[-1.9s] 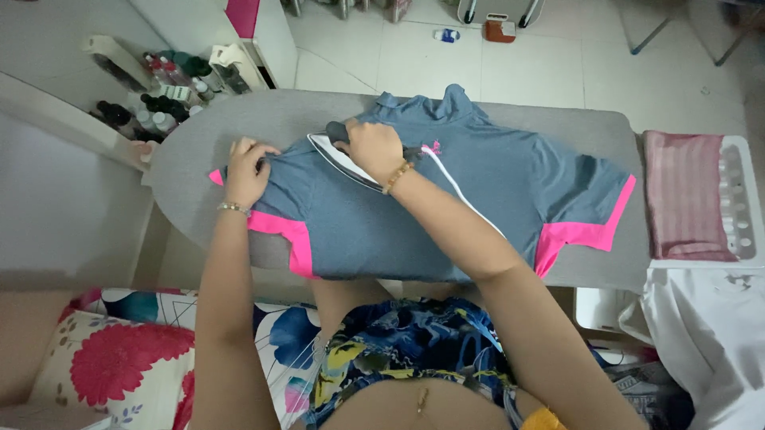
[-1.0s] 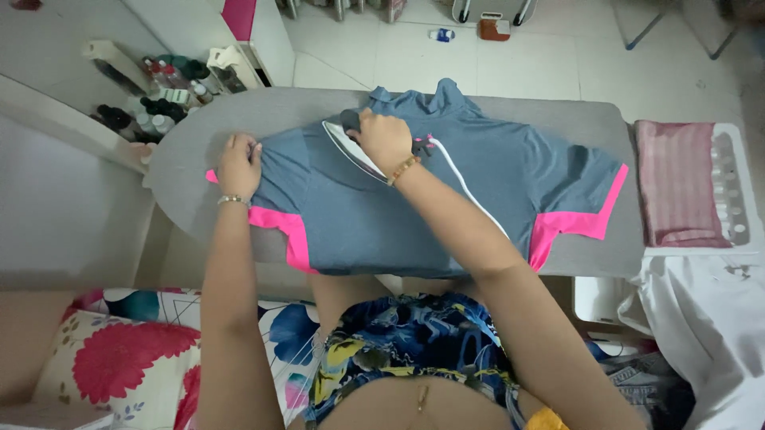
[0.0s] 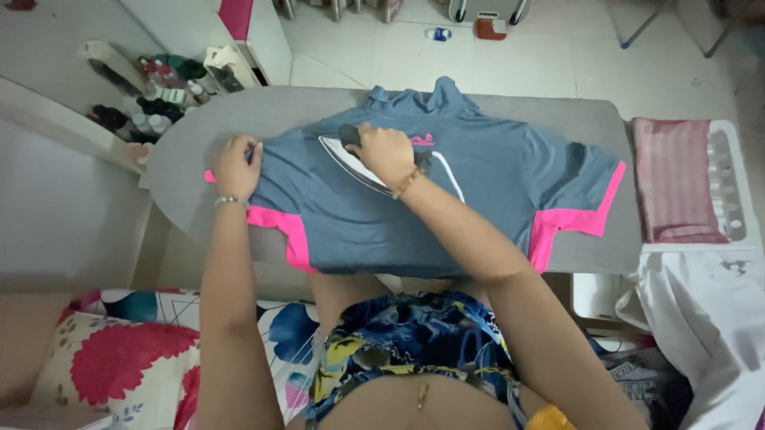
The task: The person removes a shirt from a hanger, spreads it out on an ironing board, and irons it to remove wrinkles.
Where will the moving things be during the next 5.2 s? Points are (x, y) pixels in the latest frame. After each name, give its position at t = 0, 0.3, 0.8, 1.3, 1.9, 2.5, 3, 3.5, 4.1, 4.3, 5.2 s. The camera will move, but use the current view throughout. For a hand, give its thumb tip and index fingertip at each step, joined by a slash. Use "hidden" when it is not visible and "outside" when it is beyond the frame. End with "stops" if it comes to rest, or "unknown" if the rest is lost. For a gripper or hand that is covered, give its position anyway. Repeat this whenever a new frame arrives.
gray-blue polo shirt with pink trim: (412, 201) (417, 198) (416, 198) (413, 199) (422, 194) (422, 194) (422, 194) (421, 197) (415, 195) (417, 203) (421, 228)
gray and white steam iron: (365, 159) (360, 204) (380, 221) (350, 258) (551, 195) (676, 187) (668, 172) (676, 188) stops
left hand: (258, 146)/(254, 147) (258, 148)/(253, 149) (266, 283)/(259, 277) (277, 287)/(291, 305) (358, 232)/(350, 204) (415, 233)/(411, 197) (376, 208)/(381, 187) (317, 154)/(294, 144) (280, 163)/(267, 167) (273, 180)/(259, 182) (369, 149)/(374, 138)
right hand: (350, 152)/(367, 142) (354, 206)/(368, 192) (380, 227)/(390, 203) (344, 273)/(346, 246) (547, 203)/(578, 206) (679, 164)/(706, 180) (664, 147)/(694, 159) (532, 188)/(564, 186) (571, 196)/(583, 203) (600, 213)/(612, 218) (466, 145)/(475, 142)

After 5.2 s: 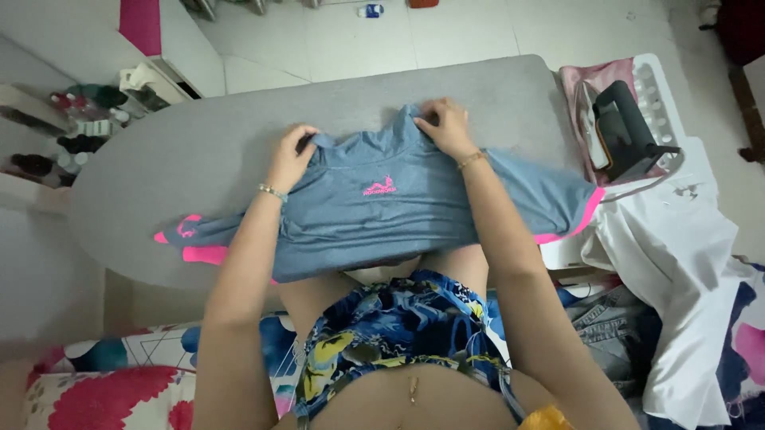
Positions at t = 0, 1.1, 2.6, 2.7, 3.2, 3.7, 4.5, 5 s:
gray-blue polo shirt with pink trim: (378, 215) (384, 204) (382, 207) (381, 208) (380, 208) (388, 210) (403, 193) (412, 193)
gray and white steam iron: (614, 129) (614, 129) (381, 125) (379, 122) (381, 120) (417, 70) (618, 178) (613, 177)
left hand: (314, 143)/(318, 130) (292, 122)/(287, 135) (292, 132)/(290, 135) (292, 132)/(289, 135) (289, 132)/(287, 135) (296, 129)/(295, 131) (455, 115)/(448, 108) (449, 89)/(457, 78)
right hand: (415, 120)/(424, 115) (492, 99)/(501, 77) (361, 131)/(386, 106) (360, 125)/(384, 101) (362, 127)/(385, 94) (402, 64)/(432, 50) (620, 173)/(649, 195) (614, 173)/(643, 192)

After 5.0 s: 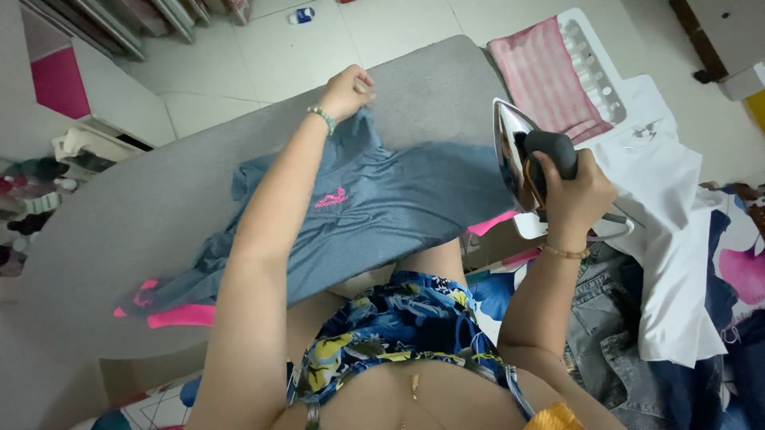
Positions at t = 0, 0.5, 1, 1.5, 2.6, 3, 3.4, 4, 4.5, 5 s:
gray-blue polo shirt with pink trim: (344, 221) (345, 224) (344, 225) (337, 227) (328, 231) (326, 234) (324, 242) (328, 238) (331, 236) (323, 243)
gray and white steam iron: (535, 161) (540, 163) (540, 163) (434, 119) (365, 116) (381, 91) (363, 133) (346, 152) (387, 157) (275, 180)
left hand: (369, 99)/(374, 87) (368, 127)/(365, 120) (358, 107)/(349, 96) (322, 103)/(311, 106) (249, 164)/(244, 174) (249, 132)/(244, 137) (250, 188)/(236, 199) (274, 163)/(253, 164) (230, 160)/(217, 161) (242, 234)/(239, 237)
right hand: (540, 153)/(570, 168) (545, 153)/(574, 165) (546, 157)/(576, 172) (431, 119)/(463, 96) (352, 117)/(370, 84) (369, 71)/(402, 56) (358, 116)/(391, 97) (347, 136)/(386, 128) (386, 152)/(424, 142) (268, 177)/(285, 155)

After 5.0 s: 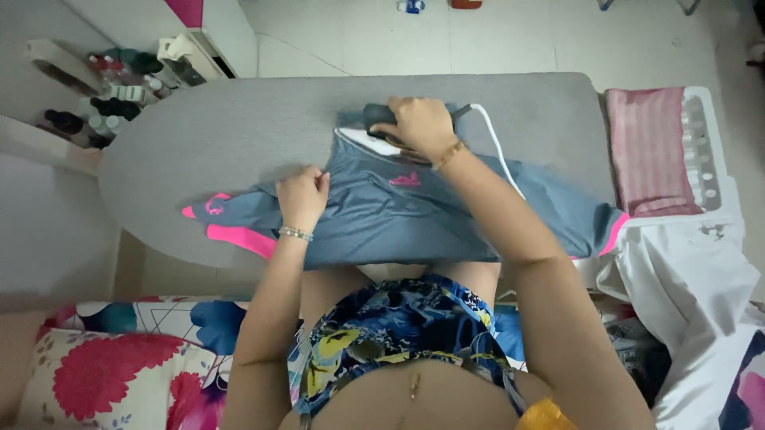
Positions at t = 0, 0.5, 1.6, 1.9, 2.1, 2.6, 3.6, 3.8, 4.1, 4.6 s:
gray and white steam iron: (387, 134) (379, 130) (483, 117) (477, 119) (471, 131) (391, 143) (687, 130) (677, 130) (688, 140) (668, 155)
left hand: (325, 175)/(319, 178) (327, 180)/(322, 188) (350, 131)/(347, 132) (358, 113)/(348, 124) (335, 117)/(331, 106) (330, 180)/(325, 184) (253, 186)/(242, 180) (220, 206)/(193, 195) (230, 205)/(198, 192) (255, 201)/(245, 197)
right hand: (376, 130)/(398, 116) (375, 128)/(397, 103) (444, 102)/(477, 94) (440, 106)/(474, 98) (433, 116)/(466, 108) (376, 133)/(398, 122) (672, 107)/(698, 121) (663, 113)/(689, 129) (643, 114)/(685, 112) (486, 162)/(495, 154)

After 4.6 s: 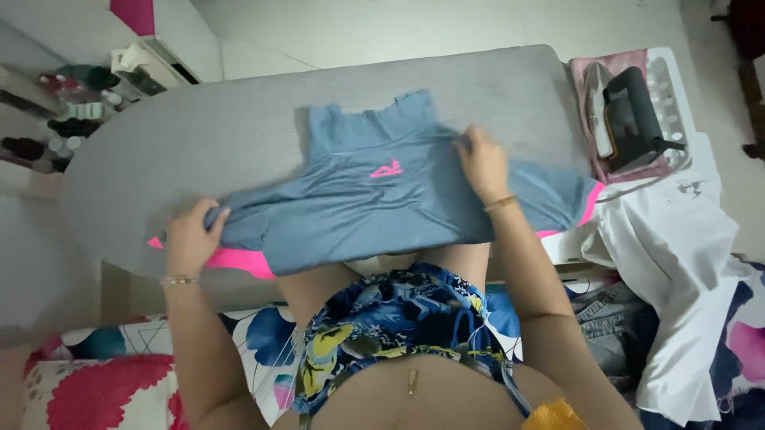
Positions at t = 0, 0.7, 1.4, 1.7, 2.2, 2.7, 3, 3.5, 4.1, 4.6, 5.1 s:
gray-blue polo shirt with pink trim: (382, 201) (440, 101) (440, 154) (441, 155) (437, 150) stops
left hand: (228, 209)/(218, 206) (234, 65)/(220, 64) (244, 92)/(242, 103) (238, 93)/(238, 113) (237, 119)/(221, 122) (261, 171)/(231, 164) (236, 152)/(231, 151) (239, 126)/(236, 130) (232, 124)/(230, 136) (231, 148)/(218, 137) (267, 210)/(279, 176)
right hand: (460, 145)/(468, 136) (534, 35)/(537, 21) (340, 260)/(340, 255) (369, 284)/(382, 278) (336, 223)/(337, 193) (333, 228)/(322, 211) (331, 113)/(337, 91) (330, 77)/(327, 61) (262, 201)/(260, 203) (323, 223)/(321, 199) (344, 217)/(333, 201)

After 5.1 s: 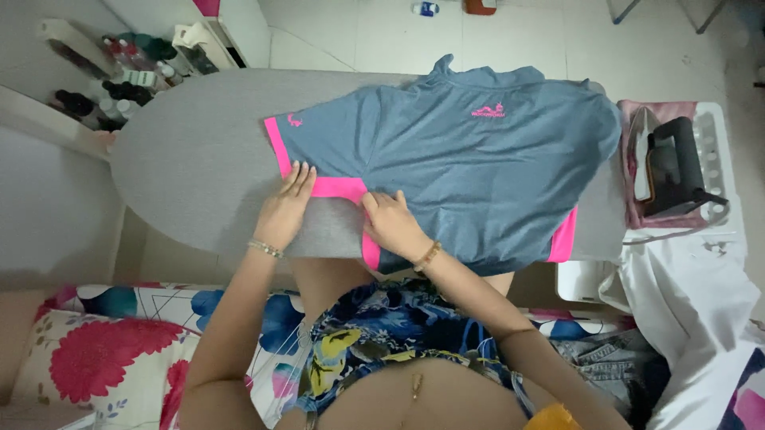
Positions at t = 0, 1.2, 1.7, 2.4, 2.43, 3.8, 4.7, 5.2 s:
gray and white steam iron: (669, 164) (669, 164) (668, 161) (418, 129) (400, 136) (347, 123) (334, 141) (340, 151)
left hand: (297, 203)/(314, 171) (290, 137)/(277, 113) (274, 121)/(268, 130) (260, 123)/(255, 120) (261, 123)/(255, 121) (280, 157)/(271, 167) (290, 197)/(288, 202) (288, 198)/(287, 203)
right hand: (370, 221)/(363, 204) (536, 80)/(544, 55) (680, 158)/(696, 164) (411, 127)/(444, 117) (391, 135)/(424, 121) (329, 119)/(355, 101) (329, 154)/(341, 121) (337, 163)/(340, 129)

